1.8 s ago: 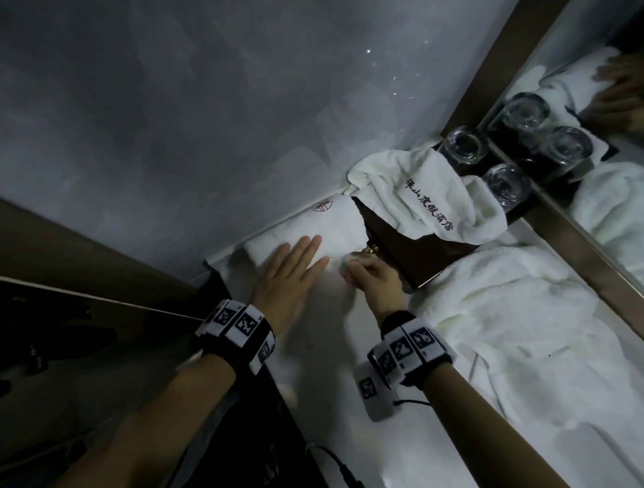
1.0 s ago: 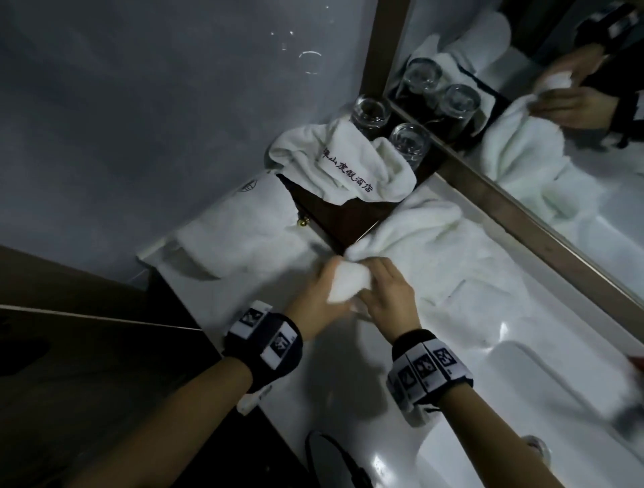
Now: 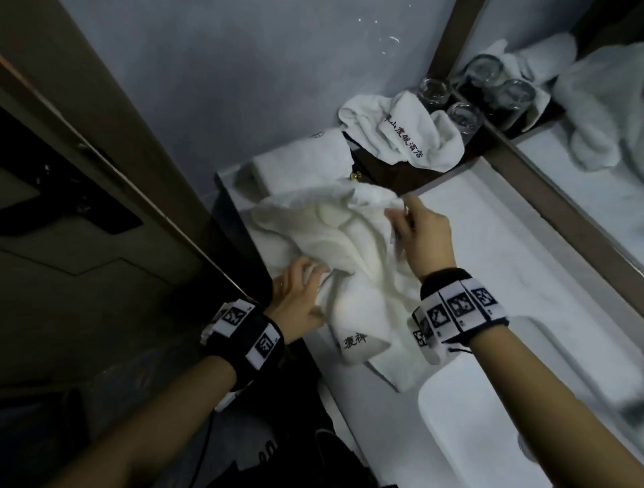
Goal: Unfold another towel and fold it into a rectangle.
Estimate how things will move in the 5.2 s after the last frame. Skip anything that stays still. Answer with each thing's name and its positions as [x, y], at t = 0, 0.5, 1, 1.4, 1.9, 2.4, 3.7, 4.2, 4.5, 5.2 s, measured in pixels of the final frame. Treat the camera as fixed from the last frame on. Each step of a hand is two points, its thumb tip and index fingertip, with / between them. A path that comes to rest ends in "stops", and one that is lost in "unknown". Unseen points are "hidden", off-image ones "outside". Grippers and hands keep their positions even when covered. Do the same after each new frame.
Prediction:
white towel with red logo: [347, 262] [361, 256] [362, 260] [348, 266] [344, 218] [350, 241] [338, 276] [356, 317] [366, 304] [329, 298]
left hand: [319, 317]/[325, 268] [367, 336]/[353, 284] [334, 301]/[338, 281] [280, 280]/[289, 258] [279, 291]/[274, 290] [298, 275]/[303, 272] [243, 314]/[242, 314] [260, 272]/[276, 262] [316, 237]/[324, 220] [309, 233]/[314, 233]
right hand: [391, 210]/[397, 220] [371, 344]/[388, 310] [395, 316]/[368, 287] [394, 307]/[384, 276] [393, 164]/[401, 127] [350, 303]/[347, 291] [389, 318]/[368, 312] [390, 289]/[384, 291] [407, 259]/[415, 268] [357, 259]/[349, 240]

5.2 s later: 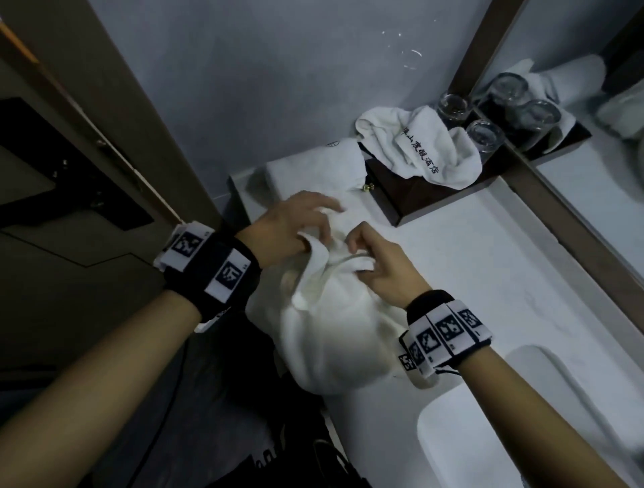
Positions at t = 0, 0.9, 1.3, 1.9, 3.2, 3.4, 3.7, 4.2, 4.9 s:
white towel with red logo: [332, 312] [336, 294] [330, 299] [323, 296] [339, 289] [338, 288] [341, 299] [350, 303] [354, 302]
left hand: [316, 244]/[321, 245] [257, 217]/[248, 211] [265, 236]/[262, 232] [263, 244]/[262, 243] [364, 227]/[376, 218] [363, 224]/[377, 209] [382, 258]/[366, 242] [355, 241]/[359, 239] [317, 243]/[314, 240]
right hand: [364, 274]/[356, 254] [437, 262]/[442, 251] [376, 314]/[379, 308] [361, 242]/[375, 239] [371, 245]/[383, 233] [373, 230]/[398, 215] [378, 224]/[390, 226] [357, 262]/[372, 220] [394, 249]/[406, 216]

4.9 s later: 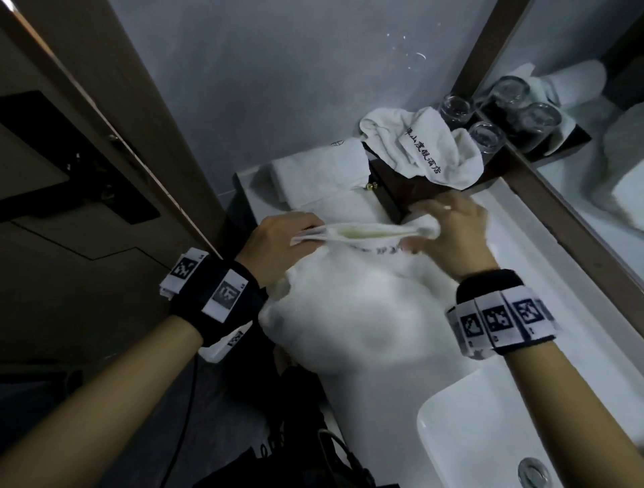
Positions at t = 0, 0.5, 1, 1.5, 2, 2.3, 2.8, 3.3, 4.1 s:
white towel with red logo: [357, 297] [346, 300] [346, 263] [341, 266] [332, 253] [334, 220] [327, 240] [353, 289] [374, 302]
left hand: [323, 238]/[319, 236] [331, 207]/[325, 223] [249, 167]/[252, 183] [262, 170]/[263, 181] [297, 159]/[293, 152] [297, 176]/[287, 159] [276, 300]/[281, 299] [331, 336]/[336, 304] [342, 279]/[330, 237]
right hand: [397, 245]/[409, 214] [338, 249]/[359, 247] [436, 220]/[444, 226] [410, 256]/[442, 220] [365, 237]/[383, 238] [362, 147]/[375, 160] [388, 289]/[385, 275] [390, 358]/[423, 367] [419, 207]/[421, 213]

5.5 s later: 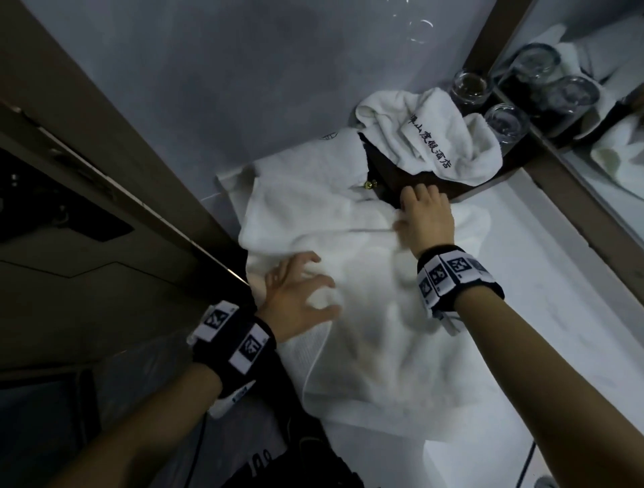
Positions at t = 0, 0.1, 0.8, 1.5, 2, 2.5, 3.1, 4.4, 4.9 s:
white towel with red logo: [367, 302] [367, 303] [367, 302] [367, 316] [364, 321] [366, 332] [352, 338] [325, 334] [319, 332]
left hand: [343, 313]/[335, 287] [344, 339]/[330, 306] [281, 364]/[265, 350] [347, 433]/[359, 390] [336, 405]/[344, 383] [351, 463]/[338, 421] [345, 381]/[342, 367] [360, 362]/[383, 362] [372, 382]/[371, 361]
right hand: [404, 222]/[407, 202] [403, 219]/[406, 207] [305, 411]/[305, 337] [380, 442]/[376, 428] [370, 427]/[375, 427] [377, 487]/[370, 438] [361, 401]/[365, 379] [372, 369]/[397, 356] [363, 357]/[395, 327]

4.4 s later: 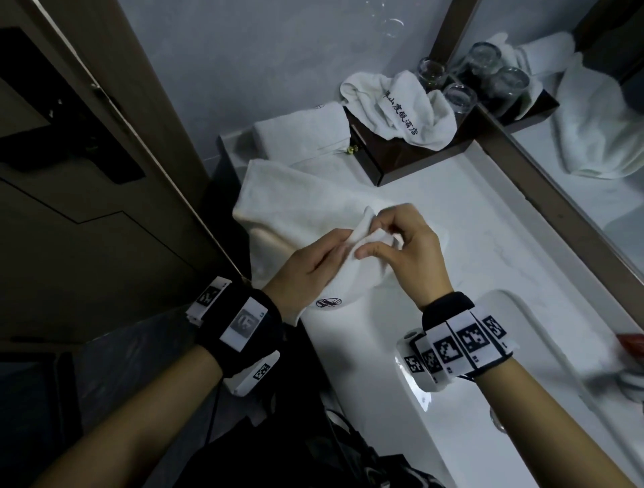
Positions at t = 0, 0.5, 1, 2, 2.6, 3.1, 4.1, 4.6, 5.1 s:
white towel with red logo: [317, 221] [313, 218] [353, 231] [323, 247] [302, 253] [331, 247] [342, 244] [341, 241] [341, 248]
left hand: [344, 241]/[361, 243] [352, 258]/[351, 241] [306, 285]/[316, 273] [266, 251]/[267, 245] [154, 192]/[160, 182] [188, 186]/[195, 178] [255, 162]/[257, 161] [318, 271]/[331, 241] [333, 349]/[331, 287]
right hand: [352, 250]/[371, 235] [345, 235]/[370, 211] [450, 148]/[455, 163] [345, 222]/[355, 237] [413, 284]/[419, 262] [445, 162]/[436, 165] [434, 202]/[419, 174] [357, 259]/[354, 247] [362, 340]/[337, 293]

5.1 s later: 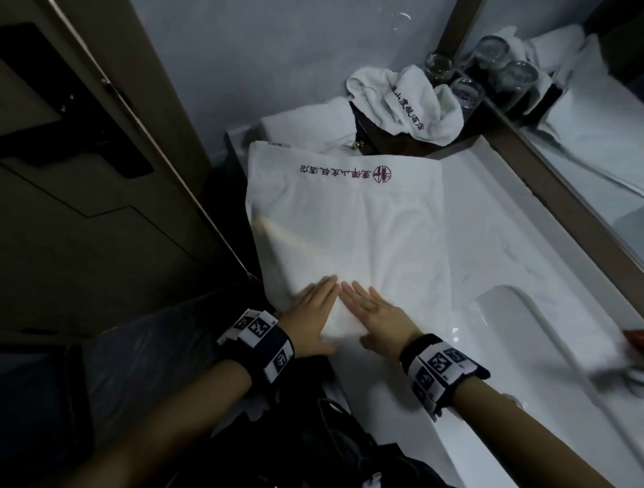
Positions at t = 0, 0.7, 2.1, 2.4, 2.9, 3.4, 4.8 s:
white towel with red logo: [347, 241] [349, 248] [351, 209] [348, 212] [349, 217] [349, 210] [337, 230]
left hand: [338, 342]/[336, 281] [264, 283]/[262, 293] [329, 223]/[321, 189] [324, 229]/[316, 193] [325, 236]/[317, 201] [341, 228]/[337, 226] [321, 333]/[329, 277]
right hand: [367, 333]/[343, 286] [434, 291]/[431, 283] [414, 201]/[445, 181] [389, 217]/[400, 194] [398, 222]/[446, 196] [397, 214]/[391, 196] [344, 328]/[344, 301]

